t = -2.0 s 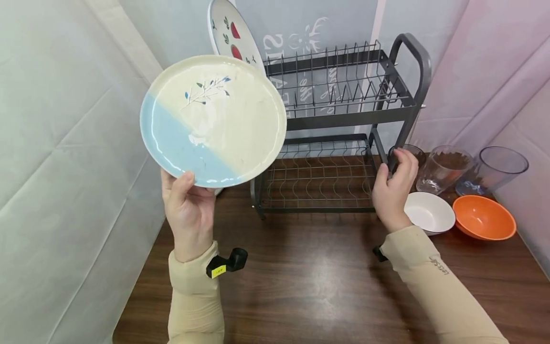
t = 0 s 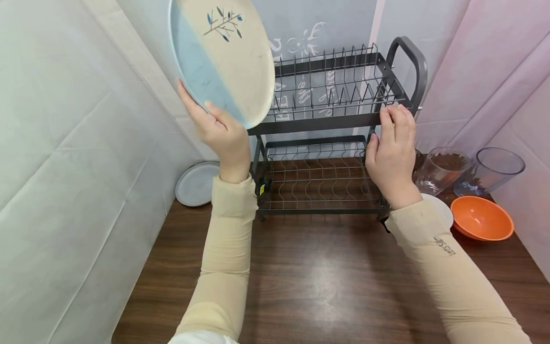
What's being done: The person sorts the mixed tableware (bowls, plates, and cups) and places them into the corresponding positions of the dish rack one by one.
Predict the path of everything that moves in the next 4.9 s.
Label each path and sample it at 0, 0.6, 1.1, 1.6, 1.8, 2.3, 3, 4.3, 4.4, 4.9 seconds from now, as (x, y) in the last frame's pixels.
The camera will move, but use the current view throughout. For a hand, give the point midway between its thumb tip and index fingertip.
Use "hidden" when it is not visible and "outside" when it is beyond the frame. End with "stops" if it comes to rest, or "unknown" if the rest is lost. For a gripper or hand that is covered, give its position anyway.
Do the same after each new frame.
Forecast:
blue and cream plate with leaf pattern: (223, 53) (234, 44) (247, 44) (255, 48) (256, 49) (255, 50) (257, 50) (252, 54) stops
left hand: (194, 90) (210, 72) (226, 61) (241, 64) (240, 64) (239, 58) (246, 61) (247, 108) (244, 117) (236, 154)

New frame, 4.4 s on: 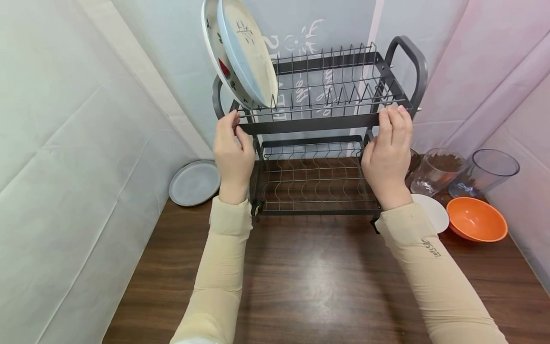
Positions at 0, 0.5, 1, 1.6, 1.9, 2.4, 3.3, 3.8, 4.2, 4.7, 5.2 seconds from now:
smoky gray tumbler: (414, 161) (414, 161) (414, 161) (414, 161) (414, 161) (414, 161) (392, 164) (392, 164) (393, 162) (403, 152) (435, 160)
left hand: (239, 116) (232, 153) (248, 150) (249, 160) stops
right hand: (388, 121) (388, 120) (388, 120) (404, 155) (428, 177) (415, 179) (403, 167) (404, 166) (406, 163) (418, 152) (446, 161)

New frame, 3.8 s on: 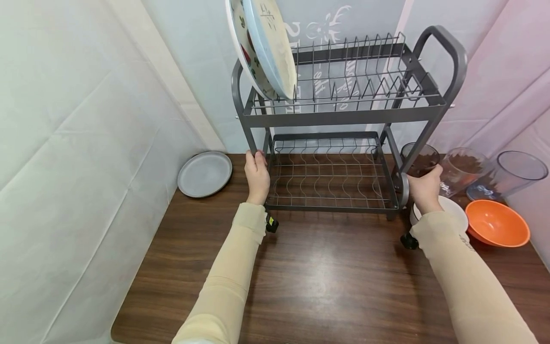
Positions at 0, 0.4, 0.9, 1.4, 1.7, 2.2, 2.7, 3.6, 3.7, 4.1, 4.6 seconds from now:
smoky gray tumbler: (417, 163) (418, 161) (436, 153) (506, 167) hidden hidden hidden (377, 231) (375, 234) (379, 238) (349, 220)
left hand: (264, 152) (264, 152) (264, 152) (263, 151) (260, 148) (287, 170) (338, 207) (329, 210) (329, 211) (329, 208) (307, 195)
right hand: (424, 166) (426, 162) (442, 152) (475, 163) (488, 178) (454, 193) (413, 202) (365, 233) (364, 235) (366, 238) (378, 237)

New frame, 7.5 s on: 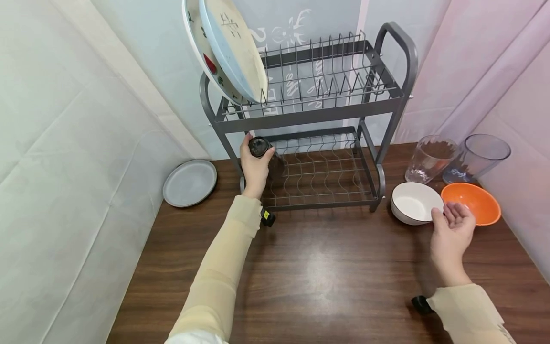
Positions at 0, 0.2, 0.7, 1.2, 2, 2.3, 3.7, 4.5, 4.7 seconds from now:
white ribbed bowl: (417, 204) (417, 204) (417, 204) (416, 202) (415, 201) (416, 201) (417, 205) (416, 202) (402, 203)
left hand: (264, 139) (264, 138) (266, 136) (265, 134) (267, 132) (267, 127) (298, 172) (323, 203) (326, 205)
right hand: (455, 206) (458, 211) (446, 217) (442, 215) (428, 211) (428, 211) (439, 221) (433, 214) (422, 215)

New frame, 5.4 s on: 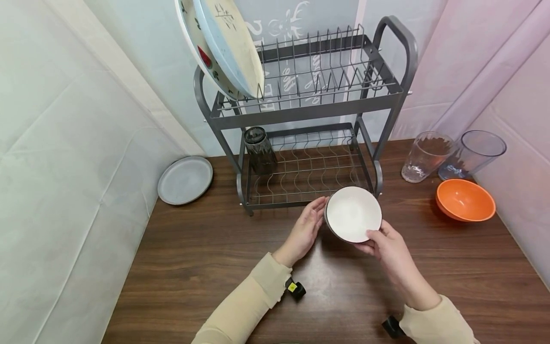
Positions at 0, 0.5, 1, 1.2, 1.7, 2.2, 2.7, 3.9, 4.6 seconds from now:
white ribbed bowl: (353, 215) (341, 217) (334, 209) (331, 206) (325, 199) (327, 192) (320, 171) (335, 166) (345, 165)
left hand: (323, 204) (321, 203) (315, 199) (312, 196) (307, 190) (312, 185) (309, 163) (340, 156) (351, 156)
right hand: (372, 225) (359, 225) (355, 217) (361, 211) (398, 169) (384, 155) stops

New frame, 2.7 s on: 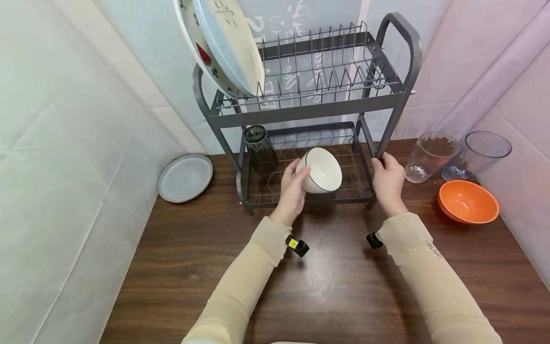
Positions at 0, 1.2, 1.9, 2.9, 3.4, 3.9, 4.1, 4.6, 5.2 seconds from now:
white ribbed bowl: (321, 171) (335, 166) (346, 165) (353, 166) stops
left hand: (309, 162) (341, 155) (352, 156) (363, 157) (360, 157) (358, 161) (359, 163) (359, 168) (355, 174)
right hand: (382, 154) (382, 156) (382, 156) (382, 156) (382, 156) (385, 155) (388, 161) (430, 189) (504, 216)

